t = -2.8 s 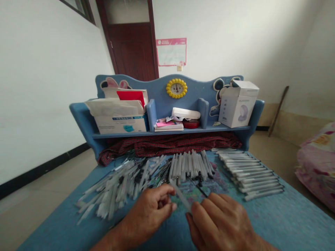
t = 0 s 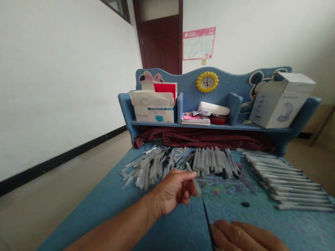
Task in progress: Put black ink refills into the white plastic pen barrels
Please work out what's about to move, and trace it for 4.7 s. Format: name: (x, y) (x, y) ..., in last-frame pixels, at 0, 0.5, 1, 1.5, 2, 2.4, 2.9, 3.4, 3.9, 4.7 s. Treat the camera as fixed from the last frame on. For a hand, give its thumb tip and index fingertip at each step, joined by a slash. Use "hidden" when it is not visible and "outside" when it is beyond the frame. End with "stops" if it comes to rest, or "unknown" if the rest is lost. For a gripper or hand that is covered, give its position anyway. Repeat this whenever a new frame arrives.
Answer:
translucent white pen barrel: (194, 180) (193, 181) (195, 184) (193, 174) (194, 175) (192, 175) (192, 174) (193, 173) stops
small black pen end plug: (245, 204) (245, 204) (245, 204) (245, 204) (236, 206) (217, 186) (207, 182) (206, 184) (208, 183) (216, 181)
left hand: (197, 174)/(193, 185) (195, 173)/(192, 184) (198, 178)/(195, 189) (192, 168)/(193, 175) (192, 168)/(193, 177) (190, 166)/(192, 176) (190, 165)/(193, 176) (194, 166)/(195, 177) (196, 169)/(196, 177) (198, 170)/(196, 177)

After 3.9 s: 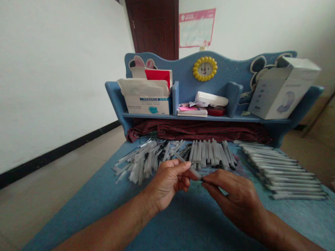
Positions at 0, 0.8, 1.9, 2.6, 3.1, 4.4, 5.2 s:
small black pen end plug: (203, 180) (211, 177) (213, 178) (213, 177) (215, 175) (210, 187) (216, 194)
left hand: (191, 163)/(191, 171) (194, 164)/(191, 171) (195, 165)/(194, 171) (195, 166)/(195, 170) (196, 164)/(196, 170) (195, 167)/(194, 176) (195, 175)/(195, 176)
right hand: (208, 185)/(203, 188) (211, 184)/(207, 184) (210, 182)/(209, 187) (210, 183)/(211, 187) (212, 179)/(214, 191) (205, 189)/(211, 203) (211, 192)/(209, 211)

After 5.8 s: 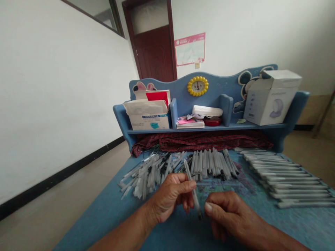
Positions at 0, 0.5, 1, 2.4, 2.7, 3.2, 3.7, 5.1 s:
translucent white pen barrel: (192, 187) (201, 205) (208, 220) (235, 222) (242, 187) (240, 182) (236, 178) (229, 187)
small black pen end plug: (200, 215) (201, 235) outside hidden (270, 191) (271, 180) (264, 171) (250, 172)
clear pen cap: hidden hidden hidden (183, 156) (197, 173) (199, 185) (204, 187) (213, 197)
left hand: (197, 183)/(194, 192) (211, 219)/(207, 225) (207, 207)/(205, 217) (181, 160)/(182, 160) (196, 179)/(197, 176) (203, 191)/(207, 190) (205, 192)/(208, 191) (213, 203)/(213, 207)
right hand: (204, 207)/(211, 227) (207, 212)/(208, 209) (215, 216)/(215, 219) (233, 212)/(225, 214) (227, 188)/(222, 187) (230, 182)/(225, 182) (230, 179)/(229, 181) (225, 184)/(227, 187)

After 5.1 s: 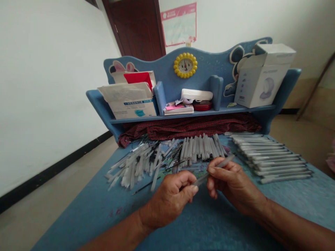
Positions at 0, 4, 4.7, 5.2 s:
translucent white pen barrel: (214, 171) (280, 194) stops
translucent white pen barrel: hidden (156, 154) (152, 161) (161, 171)
thin black ink refill: hidden hidden (166, 191) (158, 201)
left hand: (197, 189)/(197, 191) (156, 156)/(158, 150) (151, 162)/(153, 158) (159, 167)/(160, 165)

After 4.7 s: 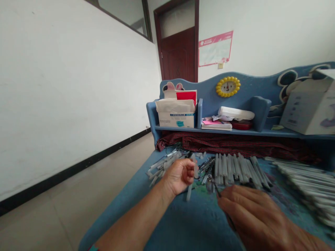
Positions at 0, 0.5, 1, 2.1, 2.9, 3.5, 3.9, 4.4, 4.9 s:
translucent white pen barrel: (195, 166) (204, 177) (211, 181) (216, 187) (219, 185) (219, 185) (216, 182) (214, 177) (214, 175)
thin black ink refill: (220, 197) (214, 204) (225, 217) hidden hidden hidden hidden hidden hidden
small black pen end plug: hidden hidden hidden hidden (248, 180) (243, 185) (243, 187) (234, 197) (235, 196)
left hand: (195, 166)/(196, 163) (202, 173)/(202, 171) (213, 182)/(211, 180) (216, 182)/(216, 178) (221, 181)/(221, 183) (222, 182)/(220, 185) (218, 178)/(218, 182) (217, 175)/(216, 177) (217, 174)/(217, 178)
right hand: (230, 210)/(223, 217) (228, 224)/(219, 231) (231, 218)/(224, 230) (244, 228)/(241, 205) (254, 183)/(256, 185) (250, 187)/(249, 189) (248, 191)/(246, 196) (240, 203)/(240, 209) (241, 201)/(239, 207)

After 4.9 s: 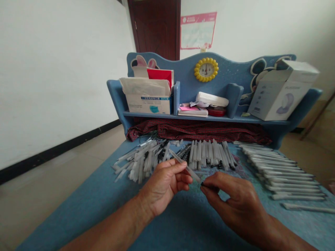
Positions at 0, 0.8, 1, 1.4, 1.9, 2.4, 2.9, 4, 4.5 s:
right hand: (208, 189)/(206, 195) (206, 187)/(204, 189) (206, 183)/(204, 186) (205, 178)/(205, 195) (205, 176)/(201, 197) (203, 176)/(204, 191) (204, 175)/(202, 189) (203, 179)/(203, 185) (205, 176)/(205, 191)

